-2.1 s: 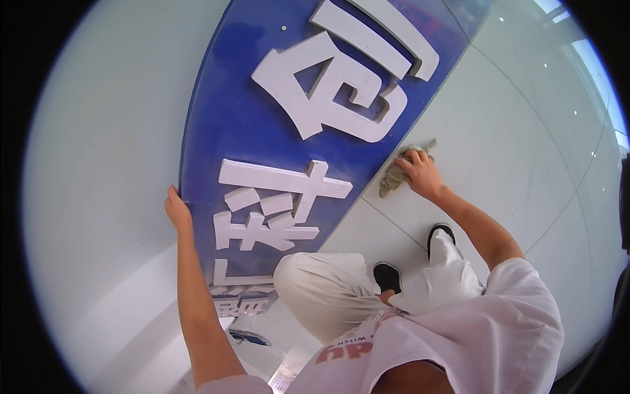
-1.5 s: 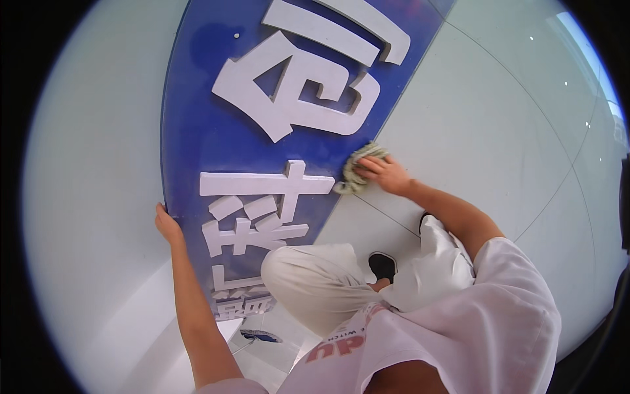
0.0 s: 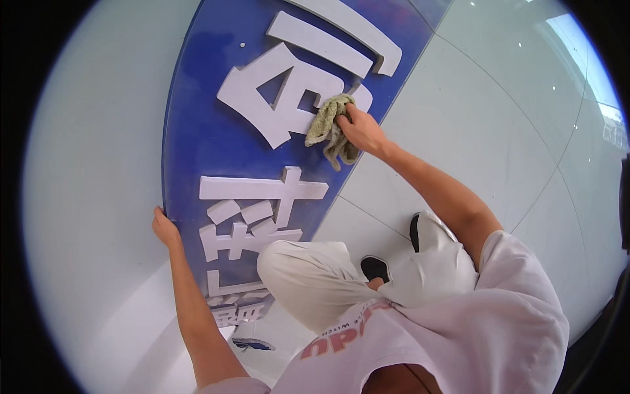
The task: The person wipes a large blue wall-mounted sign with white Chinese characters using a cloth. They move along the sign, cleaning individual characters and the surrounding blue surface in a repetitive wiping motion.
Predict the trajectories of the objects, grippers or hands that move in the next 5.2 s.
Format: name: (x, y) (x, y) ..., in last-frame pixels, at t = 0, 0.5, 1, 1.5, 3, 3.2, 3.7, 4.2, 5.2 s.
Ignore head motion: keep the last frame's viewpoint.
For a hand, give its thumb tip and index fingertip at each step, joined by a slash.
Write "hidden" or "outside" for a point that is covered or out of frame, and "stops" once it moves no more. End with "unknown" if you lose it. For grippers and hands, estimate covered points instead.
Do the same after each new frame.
green cleaning cloth: (333, 128) (347, 99) (333, 115) (349, 97) (398, 137) (363, 105) (347, 110) (319, 100) (320, 104)
right hand: (338, 117)/(344, 119) (356, 106)/(357, 104) (337, 136)/(345, 131) (360, 114)/(360, 104) (393, 141)/(393, 142) (359, 134)/(370, 129) (343, 134)/(357, 131) (312, 128)/(327, 132) (318, 127)/(332, 125)

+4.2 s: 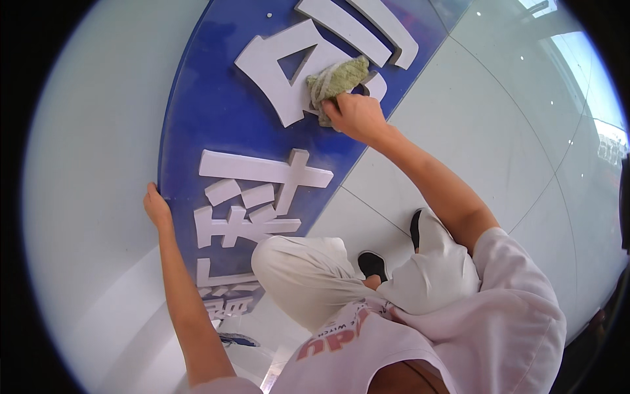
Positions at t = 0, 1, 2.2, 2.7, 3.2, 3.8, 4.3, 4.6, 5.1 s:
green cleaning cloth: (336, 83) (335, 87) (339, 95) (342, 105) (344, 104) (350, 103) (348, 86) (337, 96) (324, 55)
right hand: (326, 109)/(341, 116) (332, 110)/(345, 110) (337, 120)/(350, 126) (333, 113)/(340, 122) (345, 124)/(350, 129) (353, 127)/(361, 133) (351, 108)/(366, 107) (338, 100)/(345, 98) (317, 67)/(337, 68)

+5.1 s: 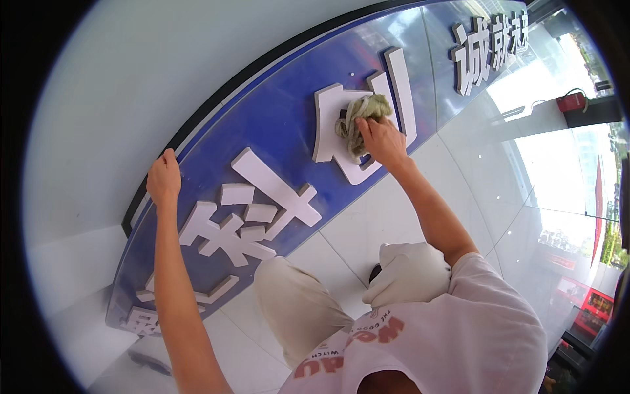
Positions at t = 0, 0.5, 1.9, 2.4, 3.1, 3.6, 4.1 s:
green cleaning cloth: (362, 120) (340, 139) (353, 87) (345, 82) (267, 139) (195, 157) (268, 159)
left hand: (165, 149)/(170, 167) (164, 150)/(168, 165) (165, 148)/(166, 164) (169, 146)/(174, 160) (170, 146)/(179, 161) (146, 147)/(165, 142) (139, 193)/(144, 203)
right hand: (356, 126)/(364, 133) (346, 128)/(337, 129) (351, 97)/(360, 98) (334, 78)/(342, 81) (272, 156)/(265, 141) (208, 183)/(193, 179) (293, 179)/(284, 167)

